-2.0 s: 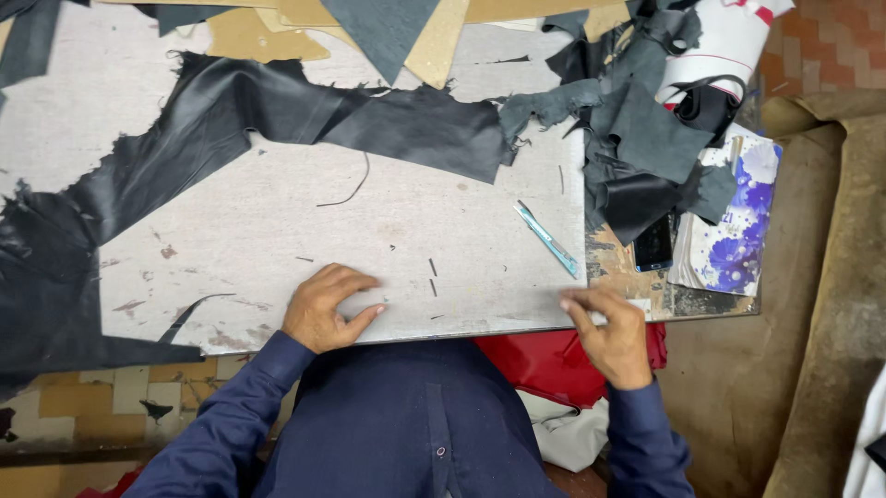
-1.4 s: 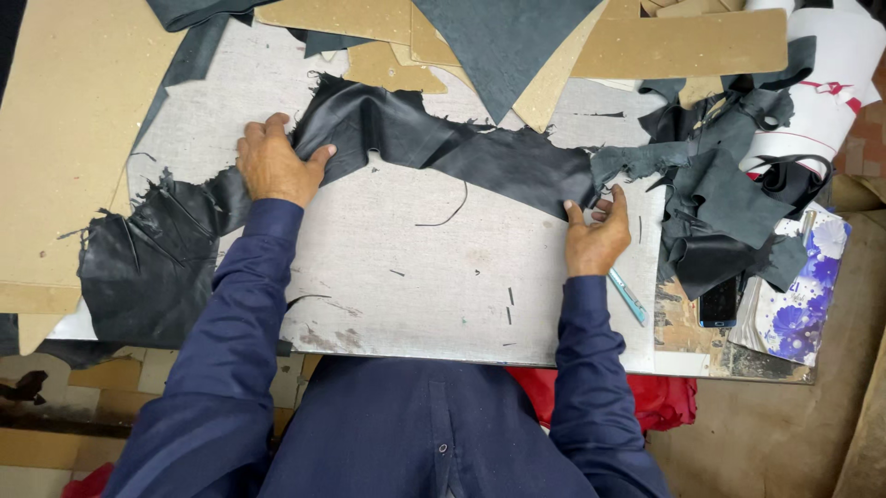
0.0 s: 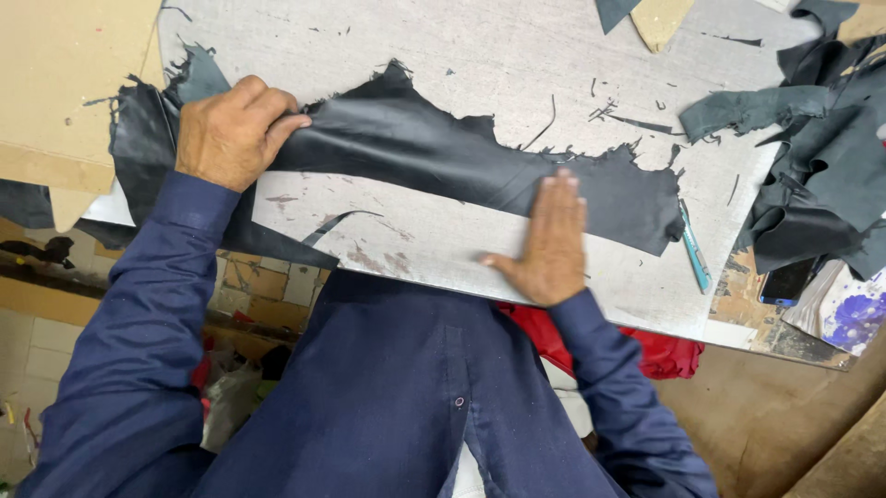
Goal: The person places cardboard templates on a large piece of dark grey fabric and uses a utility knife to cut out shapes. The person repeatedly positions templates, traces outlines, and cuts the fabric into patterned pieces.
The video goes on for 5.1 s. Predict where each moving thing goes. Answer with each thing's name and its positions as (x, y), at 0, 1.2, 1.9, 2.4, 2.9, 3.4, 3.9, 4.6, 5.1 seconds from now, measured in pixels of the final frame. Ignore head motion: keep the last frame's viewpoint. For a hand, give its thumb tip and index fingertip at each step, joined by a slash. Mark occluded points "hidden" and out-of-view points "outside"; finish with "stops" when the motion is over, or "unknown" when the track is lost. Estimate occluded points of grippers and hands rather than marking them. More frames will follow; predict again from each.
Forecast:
large ragged dark leather piece: (374, 138) (392, 138) (409, 115) stops
rounded dark leather panel: (615, 11) (615, 11) outside outside outside outside outside outside outside
broad pale cardboard panel template: (662, 21) outside (710, 92) (704, 103) (695, 104) (625, 23) outside outside outside
left hand: (306, 124)/(283, 115) (469, 103)/(439, 51) outside outside outside outside outside outside outside
right hand: (478, 258)/(554, 180) outside (697, 80)/(708, 78) (689, 91)/(711, 89) (698, 90)/(736, 68) outside outside outside outside

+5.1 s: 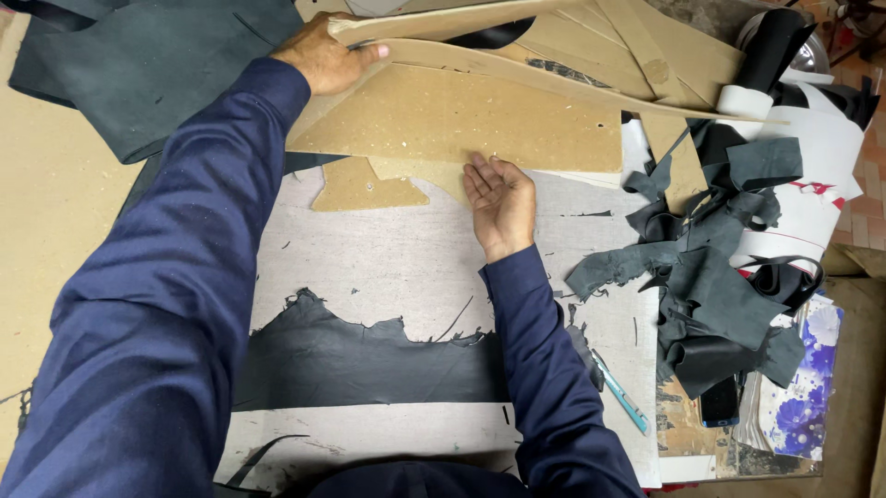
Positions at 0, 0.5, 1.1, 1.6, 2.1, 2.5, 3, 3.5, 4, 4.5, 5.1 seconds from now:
rounded dark leather panel: (491, 33) (471, 32) hidden hidden hidden hidden hidden hidden hidden hidden (482, 10)
broad pale cardboard panel template: (443, 19) (481, 60) (496, 9) outside outside outside outside (491, 4) (489, 2) outside (504, 28)
long brown cardboard strip: (581, 90) (610, 112) (586, 83) (572, 68) (578, 72) (582, 75) (578, 69) (567, 72) (572, 67) (574, 67) (617, 88)
wide brown cardboard template: (464, 122) (444, 108) (451, 39) (452, 29) (464, 32) (475, 41) (464, 34) (450, 36) (449, 36) (445, 34) (442, 33)
short labelled cardboard template: hidden hidden (361, 89) (353, 144) (369, 171) (354, 230) (368, 278) stops
white strip template with printed back: hidden (538, 158) (538, 158) (538, 158) (538, 158) (538, 158) (538, 158) (503, 229) (550, 235) stops
curved labelled cardboard template: (422, 173) (422, 173) (422, 173) (422, 173) (422, 173) (422, 173) (422, 173) (391, 153) (341, 176) stops
small notched cardboard template: (363, 187) (363, 187) (363, 187) (363, 187) (363, 187) (363, 187) (363, 187) (363, 187) (363, 187) (363, 187) (363, 98)
left hand: (393, 49)/(385, 36) (371, 79)/(402, 53) (378, 22)/(363, 3) (377, 10)/(341, 0) (378, 20)/(360, 7) (380, 27)/(358, 22) (385, 20)/outside (381, 23)/outside (380, 23)/outside (382, 24)/outside (392, 28)/(409, 4)
right hand: (502, 163)/(493, 158) (496, 133)/(488, 125) (452, 110)/(480, 45) (444, 193)/(452, 129) (472, 218)/(471, 172) (461, 273)/(438, 254) (403, 169)/(444, 110) (464, 196)/(454, 178) (456, 130)/(463, 99) (402, 44)/(406, 47) (426, 16)/(413, 7)

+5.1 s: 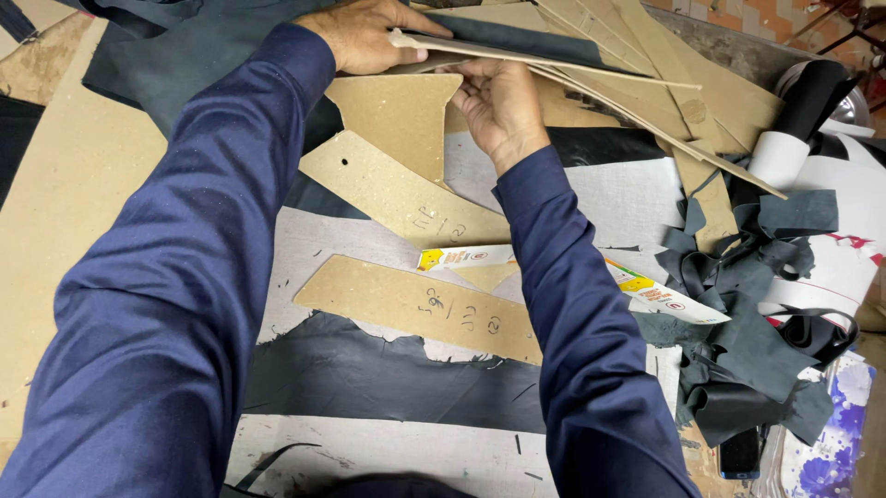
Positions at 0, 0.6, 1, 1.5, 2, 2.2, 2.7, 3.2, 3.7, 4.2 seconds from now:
rounded dark leather panel: (519, 41) (524, 51) (527, 57) (531, 64) (499, 113) (496, 133) (496, 133) (496, 133) (496, 133) (501, 129)
broad pale cardboard panel template: (540, 61) (556, 45) (550, 52) (552, 83) (506, 193) (504, 225) (504, 225) (504, 225) (504, 225) (450, 237)
narrow curved cardboard strip: hidden hidden hidden hidden (407, 47) (407, 47) (407, 47) (407, 47) (407, 47) (389, 46)
long brown cardboard strip: (651, 127) (609, 98) (618, 123) (616, 134) (681, 178) stops
wide brown cardboard template: (478, 61) (506, 52) (508, 77) (505, 76) (329, 123) (333, 152) stops
small notched cardboard template: (397, 122) (413, 145) (431, 139) (412, 153) hidden hidden hidden hidden hidden hidden
left hand: (433, 57)/(451, 34) (438, 42)/(435, 13) (437, 60)/(429, 28) (430, 61)/(447, 44) (397, 157)/(445, 133) (408, 203)/(450, 163) (412, 225)/(431, 163) (409, 238)/(413, 168) (383, 244)/(385, 173) (351, 222)/(364, 156)
right hand: (469, 48)/(457, 39) (464, 94)/(462, 68) (491, 109)/(492, 109) (462, 246)/(458, 210) (487, 437)/(495, 417) outside outside outside outside (290, 136)/(237, 65)

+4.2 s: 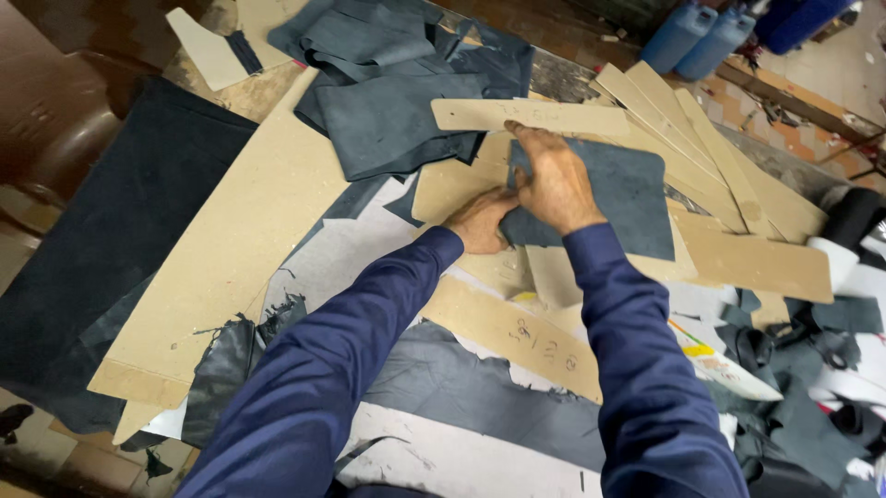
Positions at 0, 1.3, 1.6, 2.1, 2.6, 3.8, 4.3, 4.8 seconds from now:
broad pale cardboard panel template: (556, 274) (605, 246) stops
narrow curved cardboard strip: (530, 116) (568, 126) stops
stack of cut dark leather pieces: (381, 111) (487, 132) (514, 221) (502, 237) (501, 232) (493, 226) (499, 222) (496, 233)
left hand: (518, 242)/(540, 194) (497, 162)/(494, 155) (376, 2)/outside (354, 0)/outside outside (345, 78)/(313, 54) (480, 193)/(485, 174) (322, 139)/(267, 98)
right hand: (514, 170)/(504, 117) (486, 202)/(507, 175) (515, 249)/(533, 226) (512, 279)/(520, 263) (517, 268)/(524, 249) (506, 286)/(514, 270) (525, 270)/(517, 256) (500, 285)/(514, 271)

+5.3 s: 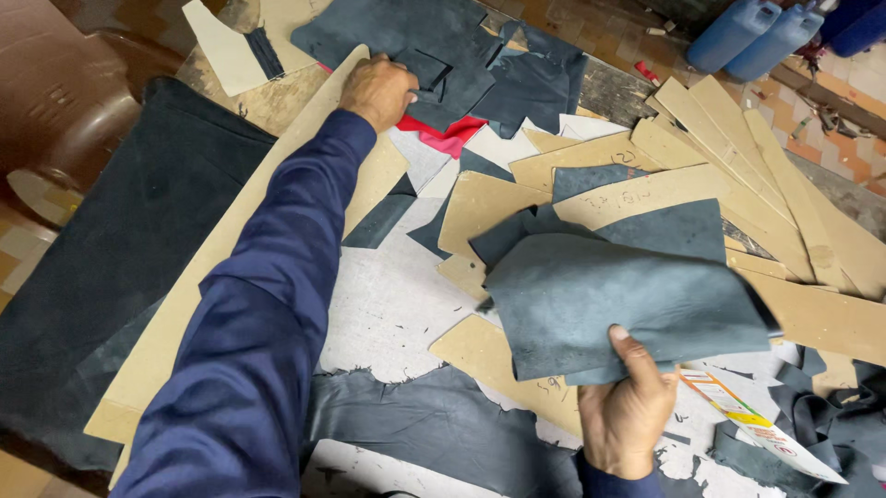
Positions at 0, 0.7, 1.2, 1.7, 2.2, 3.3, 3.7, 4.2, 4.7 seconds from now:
stack of cut dark leather pieces: (623, 304) (469, 16) (423, 105) stops
grey leather strip: (424, 72) (204, 218) (327, 450) outside outside outside outside outside outside
left hand: (422, 94)/(422, 80) (175, 208)/(189, 225) (300, 453)/(316, 448) outside outside outside outside/(446, 477) outside outside
right hand: (619, 335)/(641, 300) (462, 53)/outside (397, 280)/(379, 228) outside outside outside outside outside outside

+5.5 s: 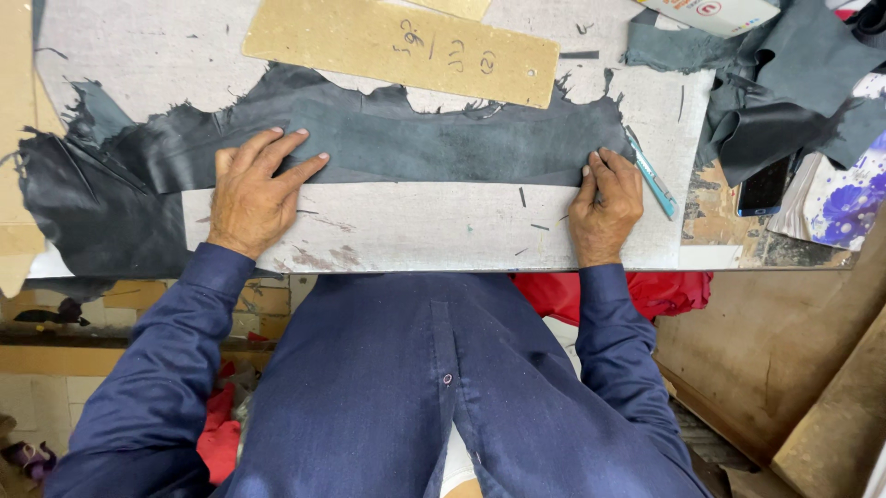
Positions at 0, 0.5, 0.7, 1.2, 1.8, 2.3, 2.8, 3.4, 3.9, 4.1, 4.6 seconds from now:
light blue utility knife: (652, 176) (652, 176) (652, 176) (652, 176) (652, 176) (652, 176) (652, 176) (644, 186) (585, 213) (585, 208) (589, 206)
white strip template with printed back: (706, 11) (706, 11) (706, 11) outside outside outside hidden hidden hidden hidden hidden
left hand: (295, 177)/(326, 159) (296, 171)/(304, 147) (275, 134)/(265, 97) outside outside (308, 26)/(311, 8) (292, 162)/(280, 142) (291, 180)/(286, 162) (308, 174)/(304, 160) (308, 174)/(309, 156) (308, 172)/(314, 155)
right hand: (592, 167)/(593, 155) (593, 169)/(595, 152) (582, 145)/(594, 121) outside outside outside (650, 154)/(676, 122) (637, 173)/(662, 159) (579, 194)/(603, 166) stops

